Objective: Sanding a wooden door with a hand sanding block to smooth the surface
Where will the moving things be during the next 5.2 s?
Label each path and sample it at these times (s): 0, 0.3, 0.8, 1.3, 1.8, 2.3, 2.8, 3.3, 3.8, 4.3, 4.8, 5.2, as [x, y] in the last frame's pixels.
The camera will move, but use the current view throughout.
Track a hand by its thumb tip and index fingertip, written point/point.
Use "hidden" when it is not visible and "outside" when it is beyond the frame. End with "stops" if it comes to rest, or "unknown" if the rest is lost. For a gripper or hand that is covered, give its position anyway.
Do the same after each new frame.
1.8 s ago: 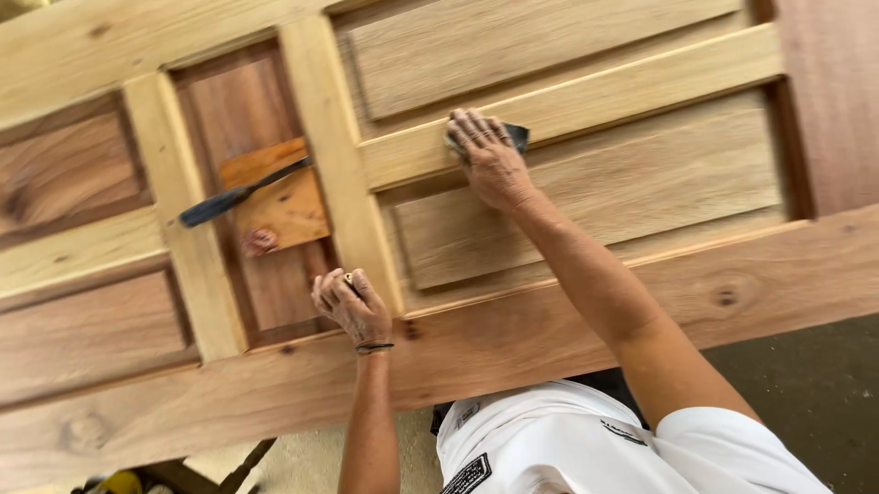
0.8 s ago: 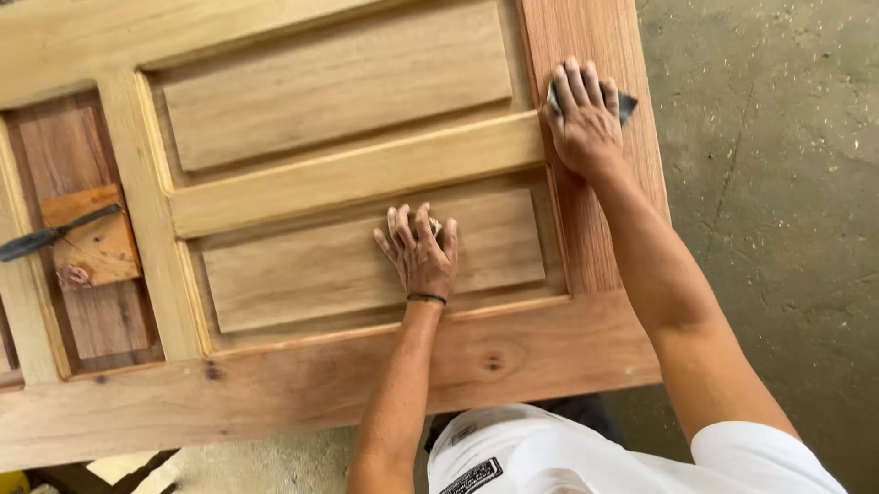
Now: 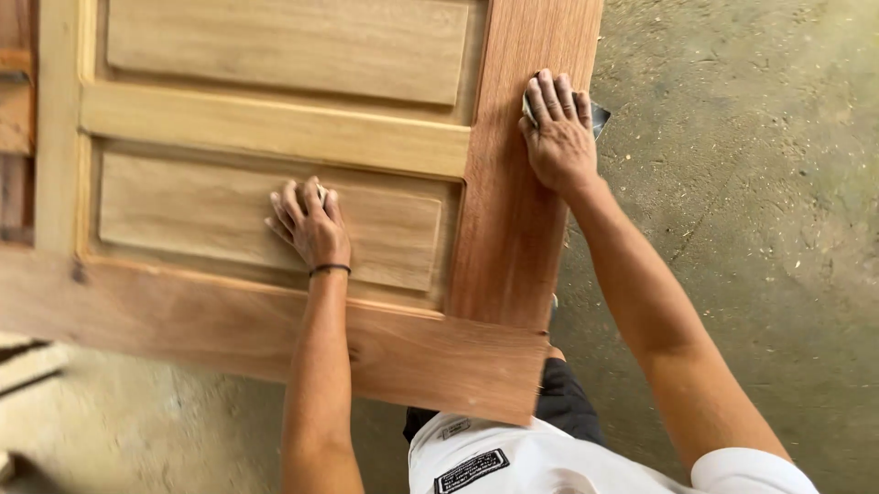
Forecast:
dark sanding block: [566, 113] [535, 274] outside outside [505, 2] [537, 34] outside outside outside outside [400, 25] [354, 74]
small red-and-white folded sandpaper: [321, 195] [325, 198] [324, 198] [321, 204] [341, 120] [341, 120] [341, 120] [341, 120] [341, 120] [338, 114] [271, 252] [285, 265]
left hand: [329, 195]/[314, 181] [338, 196]/[316, 184] [333, 187]/[310, 177] [324, 186]/[308, 177] [396, 3]/outside outside [535, 2]/[483, 5] [526, 7]/[482, 13] [514, 21]/[477, 27] [346, 101]/[313, 96] [275, 235]/[256, 254] [287, 259]/[267, 270]
right hand: [522, 120]/[532, 80] [516, 304]/[493, 265] [495, 17]/outside [491, 6]/outside [495, 33]/[462, 8] [555, 59]/[498, 45] outside outside outside outside [420, 51]/[378, 55] [373, 111]/[335, 111]

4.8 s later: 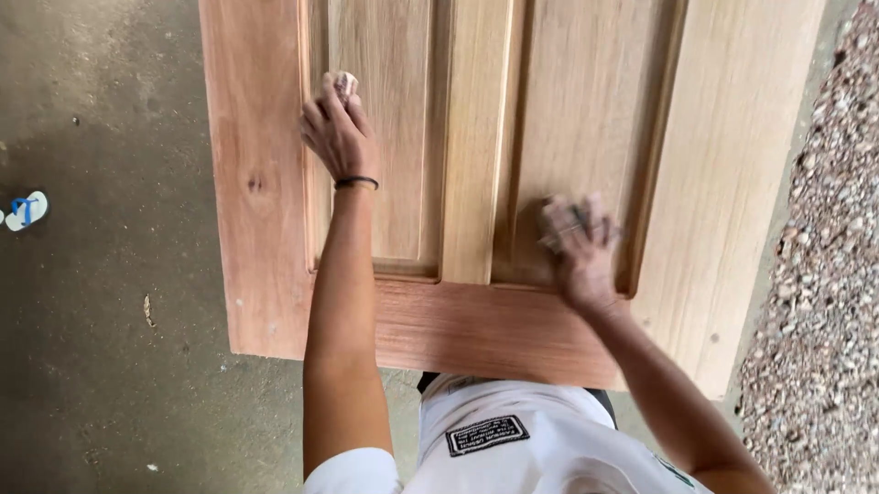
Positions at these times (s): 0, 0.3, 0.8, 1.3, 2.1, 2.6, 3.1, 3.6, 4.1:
dark sanding block: [578, 226] [534, 177] [525, 128] outside [497, 167] [506, 93] [503, 161] [499, 238] [605, 311]
small red-and-white folded sandpaper: [342, 88] [334, 99] stops
left hand: [354, 101]/[330, 82] [335, 110]/[318, 90] [337, 109]/[314, 90] [339, 112]/[316, 91] [330, 109]/[309, 91] [327, 109]/[309, 89] [327, 111]/[309, 94] [329, 114]/[314, 94] [335, 119]/[320, 101]
right hand: [556, 243]/[549, 206] [498, 196]/[496, 156] [484, 143]/[490, 103] outside [465, 171]/[488, 146] [484, 98]/[502, 72] outside [475, 246]/[489, 220] [592, 312]/[592, 297]

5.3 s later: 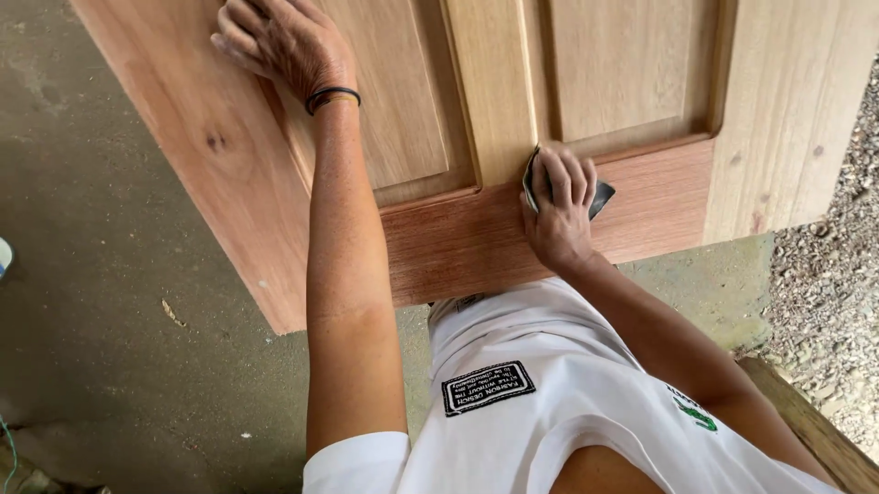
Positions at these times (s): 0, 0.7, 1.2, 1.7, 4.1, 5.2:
dark sanding block: [566, 187] [505, 207] [487, 201] [547, 214] hidden outside
small red-and-white folded sandpaper: hidden hidden [185, 130] [191, 123] outside outside
right hand: [522, 193]/[535, 157] [471, 236]/[458, 192] [477, 225]/[446, 189] [534, 241]/[508, 197] unknown

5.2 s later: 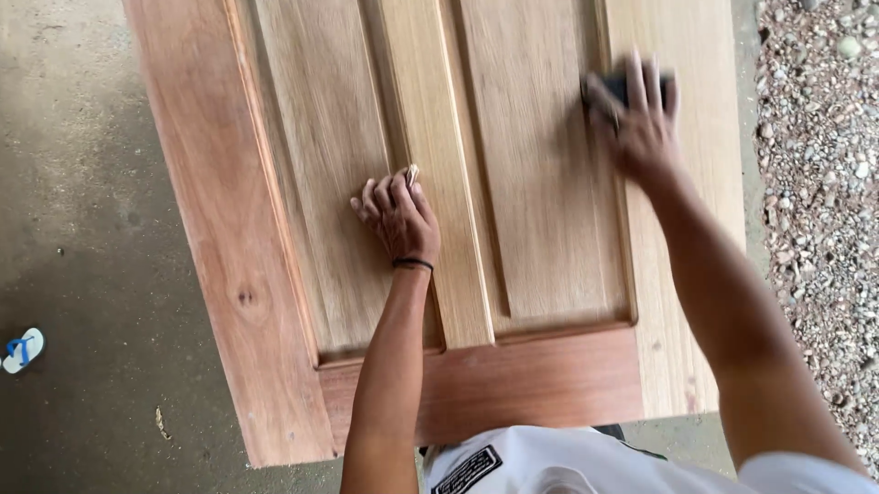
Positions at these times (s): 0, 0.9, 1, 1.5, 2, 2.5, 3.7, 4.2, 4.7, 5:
dark sanding block: [628, 93] [681, 250] [687, 266] [711, 337] [697, 336] [682, 334] [757, 391] [746, 264] outside [738, 46]
small red-and-white folded sandpaper: [411, 177] [409, 167] [409, 163] [408, 160] [402, 167] [470, 162] stops
left hand: [412, 187]/[405, 177] [425, 168]/[418, 155] [428, 169]/[421, 156] [430, 165]/[419, 152] [425, 168]/[415, 157] [597, 265]/[609, 233] [768, 414]/[778, 388] [788, 269]/[773, 237] outside [790, 46]/[773, 1]

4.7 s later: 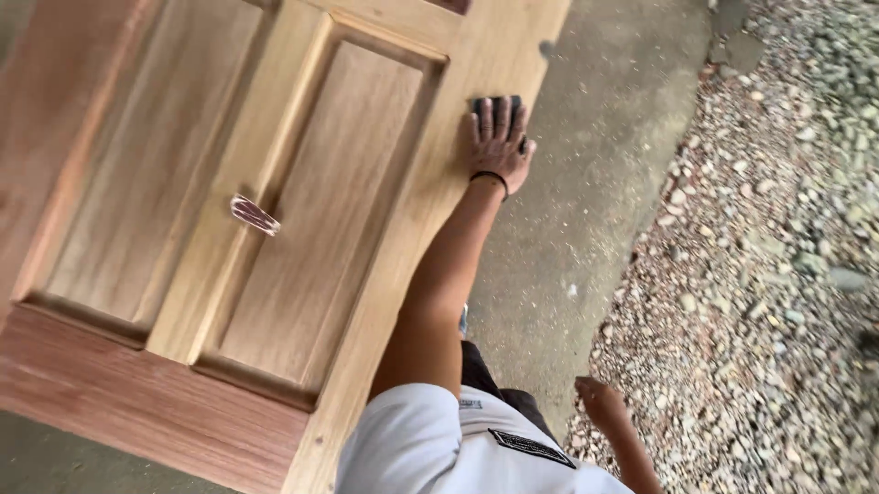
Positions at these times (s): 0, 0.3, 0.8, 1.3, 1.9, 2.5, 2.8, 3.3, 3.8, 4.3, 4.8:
dark sanding block: [496, 119] [452, 246] [511, 109] [509, 98] outside [467, 43] outside outside outside outside outside
left hand: [530, 144]/[520, 107] [487, 267]/[479, 230] [550, 125]/[536, 84] [549, 110]/[531, 75] outside [510, 42]/[481, 19] outside outside outside outside outside
right hand: [578, 382]/[575, 379] [578, 328]/[577, 328] [628, 255]/[626, 259] [654, 216]/[653, 222] outside outside outside outside outside outside outside

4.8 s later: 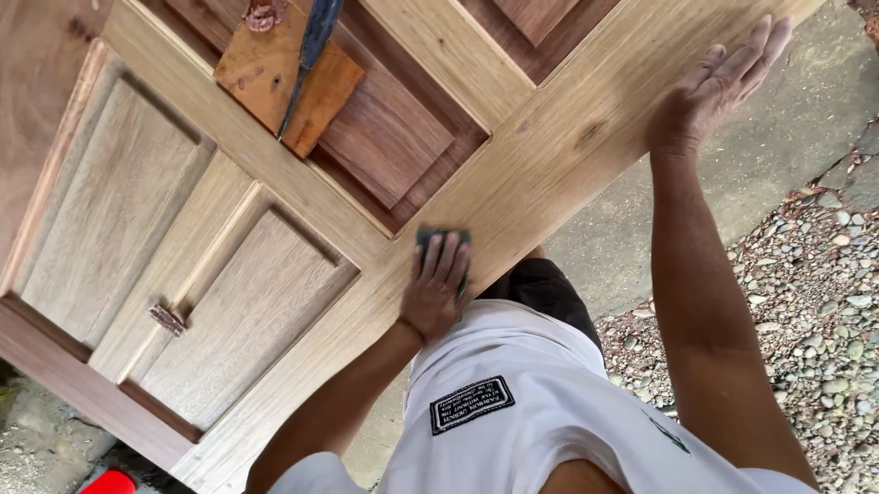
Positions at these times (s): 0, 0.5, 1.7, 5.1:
dark sanding block: [442, 255] [587, 143] [478, 220] [475, 163]
left hand: [480, 281]/[470, 242] [580, 172]/[613, 131] [515, 250]/[512, 211] [508, 189]/[486, 148]
right hand: [726, 46]/[772, 10] [740, 52]/[791, 44] outside unknown

